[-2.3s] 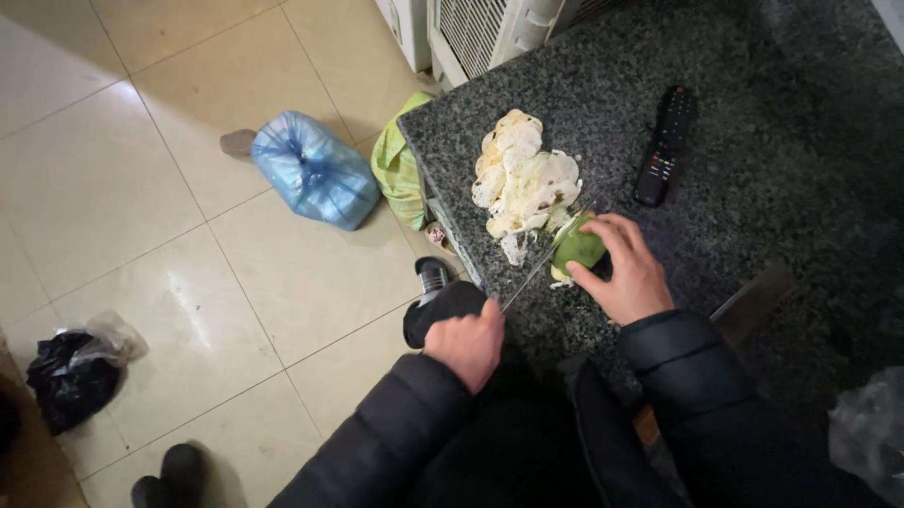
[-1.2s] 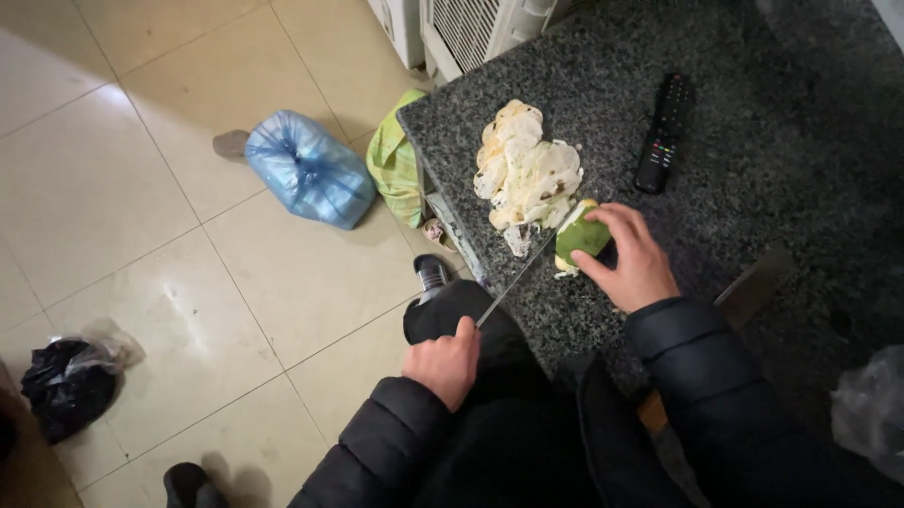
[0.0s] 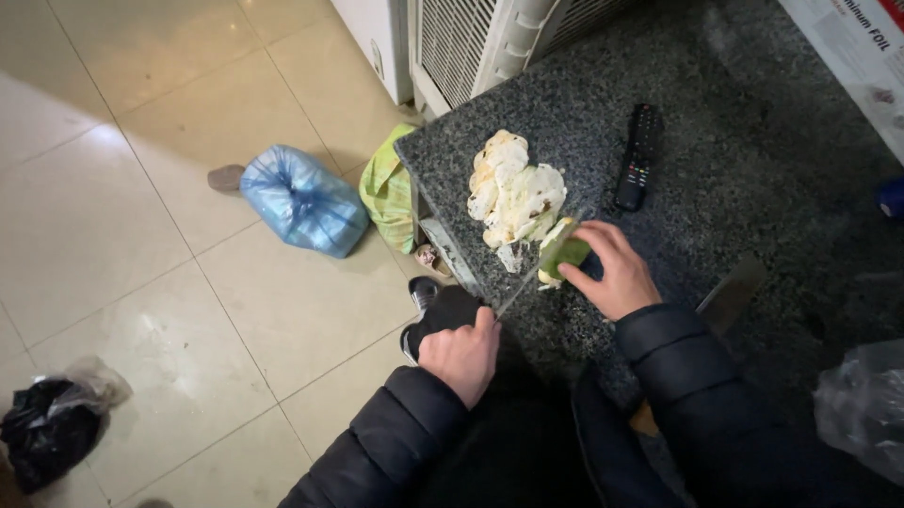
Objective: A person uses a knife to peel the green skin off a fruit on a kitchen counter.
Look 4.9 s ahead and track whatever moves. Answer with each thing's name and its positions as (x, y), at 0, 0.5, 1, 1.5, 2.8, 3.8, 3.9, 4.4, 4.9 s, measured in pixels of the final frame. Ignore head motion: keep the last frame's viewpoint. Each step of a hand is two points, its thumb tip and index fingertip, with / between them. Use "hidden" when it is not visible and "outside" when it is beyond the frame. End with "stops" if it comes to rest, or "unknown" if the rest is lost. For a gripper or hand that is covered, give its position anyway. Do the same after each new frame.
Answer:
thin-bladed kitchen knife: (524, 282) (522, 288) (515, 294) (513, 293) (513, 291) (511, 292) (525, 276) (512, 287) (498, 298)
left hand: (498, 333)/(483, 333) (495, 337)/(481, 340) (486, 342)/(472, 341) (484, 341)/(473, 343) (485, 337)/(472, 341) (480, 345)/(471, 344) (493, 325)/(488, 328) (485, 337)/(471, 336) (468, 352)/(452, 347)

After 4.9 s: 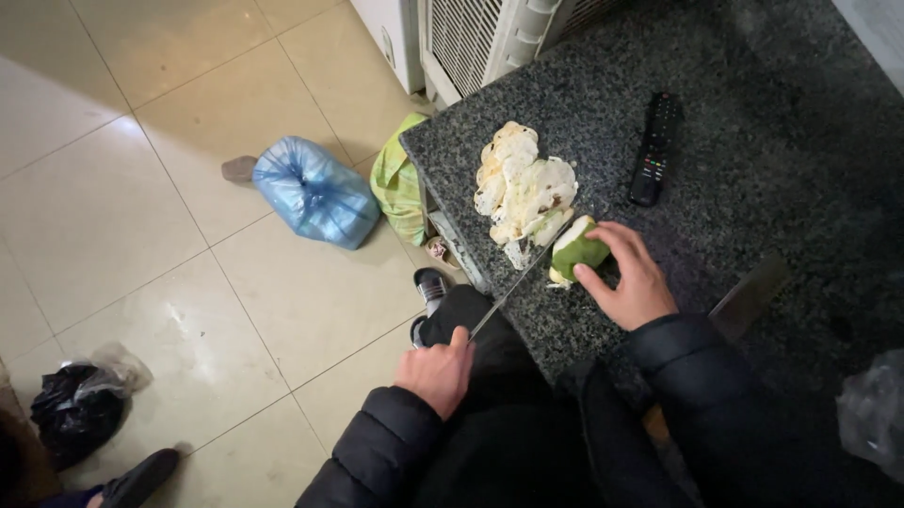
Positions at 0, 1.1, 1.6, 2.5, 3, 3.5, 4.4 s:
thin-bladed kitchen knife: (506, 296) (531, 293) (529, 295) (528, 293) (534, 282) (536, 274) (537, 275)
left hand: (473, 351)/(458, 345) (506, 342)/(488, 346) (502, 341)/(489, 344) (500, 338)/(488, 340) (504, 328)/(495, 329) (510, 320)/(498, 323) (506, 329)/(498, 326)

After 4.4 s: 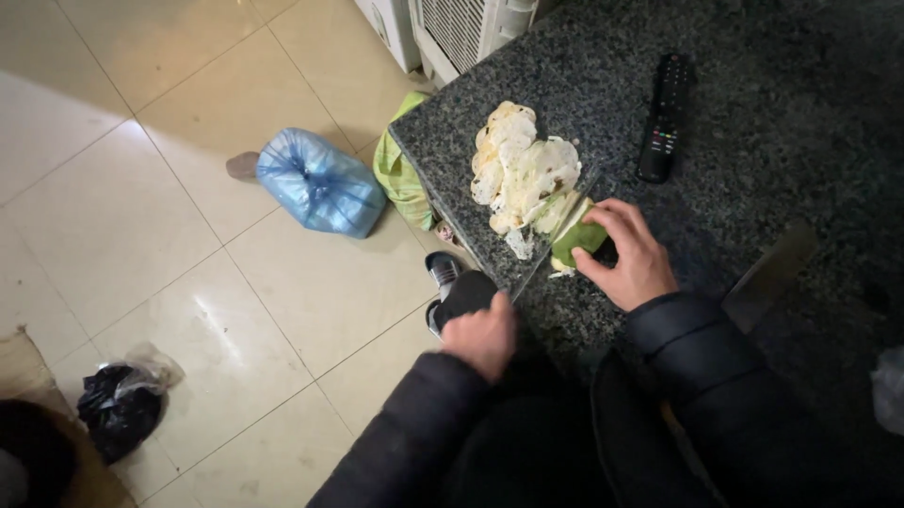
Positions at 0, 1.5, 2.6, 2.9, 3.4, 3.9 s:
thin-bladed kitchen knife: (540, 262) (496, 287) (513, 285) (515, 287) (526, 287) (530, 288)
left hand: (510, 320)/(501, 316) (474, 341)/(455, 346) (490, 340)/(472, 343) (495, 339)/(477, 337) (503, 339)/(485, 337) (507, 340)/(488, 338)
right hand: (577, 250)/(583, 221) (593, 244)/(608, 216) (585, 253)/(612, 206) (577, 248)/(598, 208) (585, 254)/(600, 219) (593, 247)/(610, 222)

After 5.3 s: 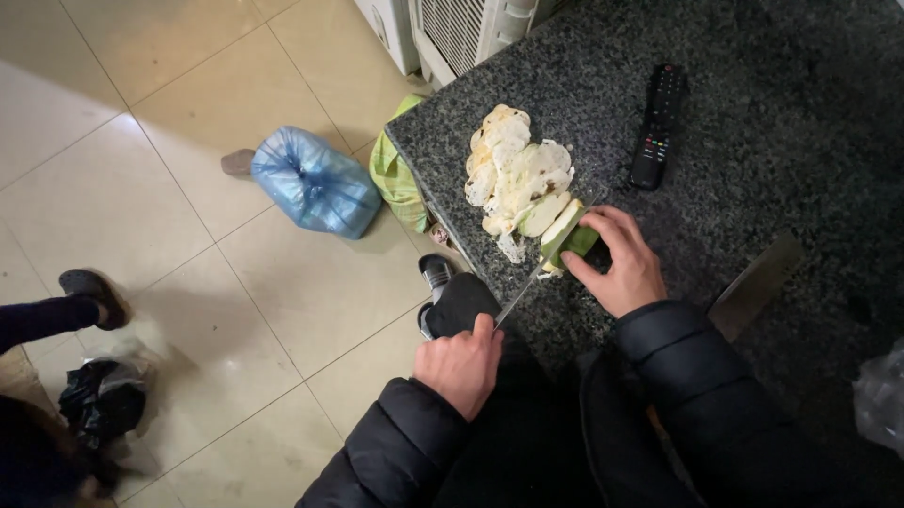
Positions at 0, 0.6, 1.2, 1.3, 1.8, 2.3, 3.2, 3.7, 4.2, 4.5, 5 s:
thin-bladed kitchen knife: (525, 288) (533, 277) (519, 290) (521, 288) (526, 282) (529, 274) (523, 278) (521, 278) (529, 267) (503, 300) (493, 307)
left hand: (501, 338)/(481, 342) (506, 330)/(489, 333) (491, 342)/(476, 346) (493, 338)/(478, 343) (500, 332)/(485, 336) (501, 324)/(488, 329) (497, 328)/(484, 332) (495, 327)/(482, 332) (502, 319)/(493, 317) (472, 353)/(461, 352) (461, 361)/(445, 361)

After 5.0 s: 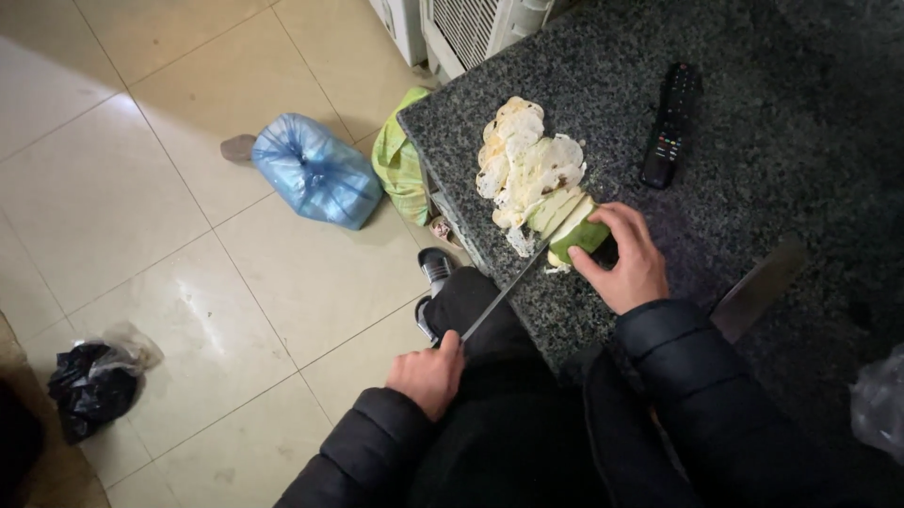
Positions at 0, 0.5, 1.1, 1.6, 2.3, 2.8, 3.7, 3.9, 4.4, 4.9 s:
thin-bladed kitchen knife: (499, 301) (503, 281) (502, 277) (498, 282) (538, 280) (537, 282) (543, 271) (528, 289) (528, 287) (534, 274)
green-skinned fruit: (578, 234) (581, 235) (595, 238) (597, 238) (578, 233) stops
left hand: (465, 353)/(448, 353) (479, 331)/(463, 334) (484, 327)/(465, 332) (473, 333)/(455, 332) (510, 331)/(490, 334) (508, 332)/(489, 334) (515, 319)/(498, 324) (502, 337)/(483, 342) (501, 333)/(484, 338) (508, 319)/(493, 324)
right hand: (575, 252)/(590, 221) (587, 244)/(600, 216) (593, 255)/(618, 230) (593, 251)/(615, 223) (579, 245)/(597, 222) stops

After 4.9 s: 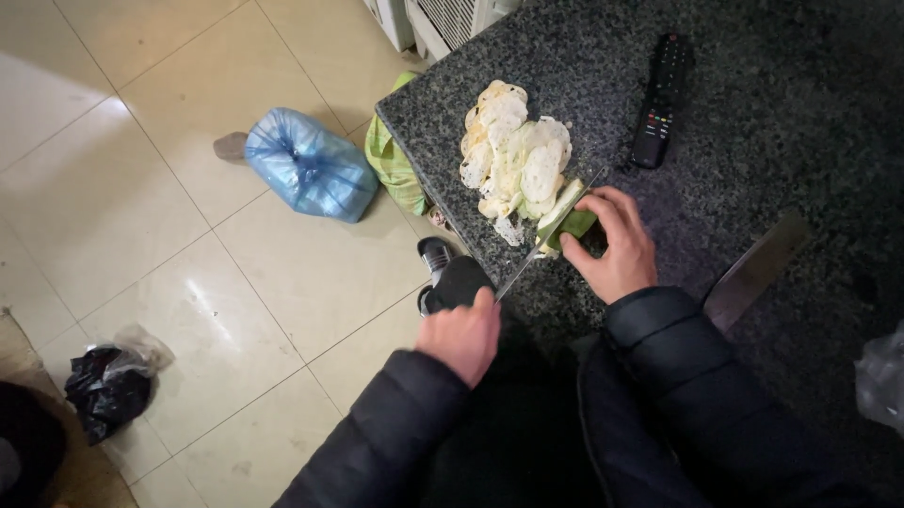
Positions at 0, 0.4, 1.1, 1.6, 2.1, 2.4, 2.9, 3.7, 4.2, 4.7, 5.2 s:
thin-bladed kitchen knife: (524, 264) (521, 269) (526, 258) (520, 267) (515, 271) (530, 249) (519, 263) (521, 260) (505, 260) (498, 281) (501, 274)
green-skinned fruit: (566, 219) (569, 219) (569, 220) (569, 221) (569, 223) (569, 224) (568, 223) (570, 222) (572, 222) (589, 232) (575, 228)
left hand: (499, 311)/(484, 317) (496, 319)/(482, 322) (497, 311)/(484, 314) (492, 319)/(478, 322) (489, 322)/(475, 326) (503, 301)/(492, 302) (491, 314)/(479, 316) (495, 313)/(481, 314) (477, 315)/(460, 318) (472, 335)/(454, 335) (481, 330)/(462, 327)
right hand: (567, 233)/(580, 205) (566, 233)/(579, 205) (564, 236)/(580, 208) (568, 233)/(578, 208) (566, 236)/(580, 208) (567, 233)/(579, 208) (564, 236)/(578, 210) (567, 240)/(584, 213) (571, 242)/(589, 219) (589, 249)/(613, 229) (570, 242)/(591, 217)

